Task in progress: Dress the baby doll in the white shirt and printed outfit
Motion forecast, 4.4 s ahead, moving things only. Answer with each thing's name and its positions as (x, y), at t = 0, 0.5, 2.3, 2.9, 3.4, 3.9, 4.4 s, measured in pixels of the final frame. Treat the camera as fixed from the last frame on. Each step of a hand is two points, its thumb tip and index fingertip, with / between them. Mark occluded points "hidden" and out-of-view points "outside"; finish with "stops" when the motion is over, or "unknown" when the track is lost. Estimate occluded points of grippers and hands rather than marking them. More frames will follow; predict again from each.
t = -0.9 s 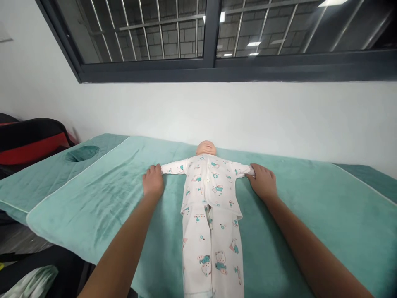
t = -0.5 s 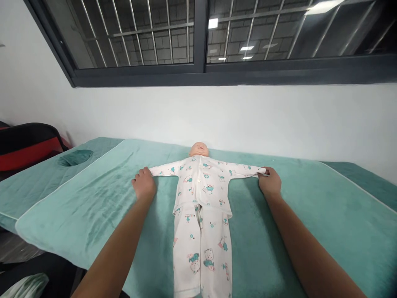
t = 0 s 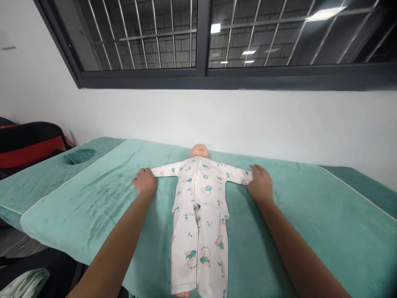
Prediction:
baby doll in white printed outfit: (200, 194) (200, 192) hidden (199, 196) (202, 192) (207, 178) (206, 175)
right hand: (253, 180)/(250, 167) (241, 187)/(241, 174) unknown

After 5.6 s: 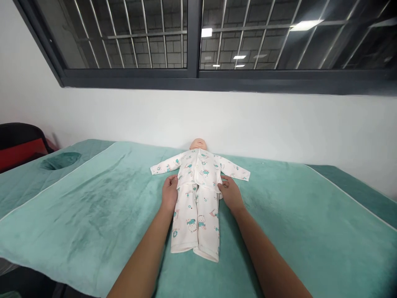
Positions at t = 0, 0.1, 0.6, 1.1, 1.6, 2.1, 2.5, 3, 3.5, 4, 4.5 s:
left hand: (178, 177)/(178, 177) (174, 177)/(174, 177) (174, 176)/(171, 177) (176, 177)/(174, 178) (179, 189)/(175, 194) (168, 196)/(165, 196) (171, 208)/(172, 206) (183, 244)/(187, 238) (180, 245)/(191, 233) (173, 247)/(189, 237) (176, 246)/(185, 237)
right hand: (219, 184)/(219, 177) (221, 184)/(220, 177) (223, 184)/(221, 179) (221, 185)/(219, 180) (221, 185)/(219, 181) (220, 185)/(219, 181) (224, 183)/(223, 180) (209, 226)/(219, 240) (208, 256)/(199, 235) (214, 254)/(199, 239) (211, 253)/(203, 241)

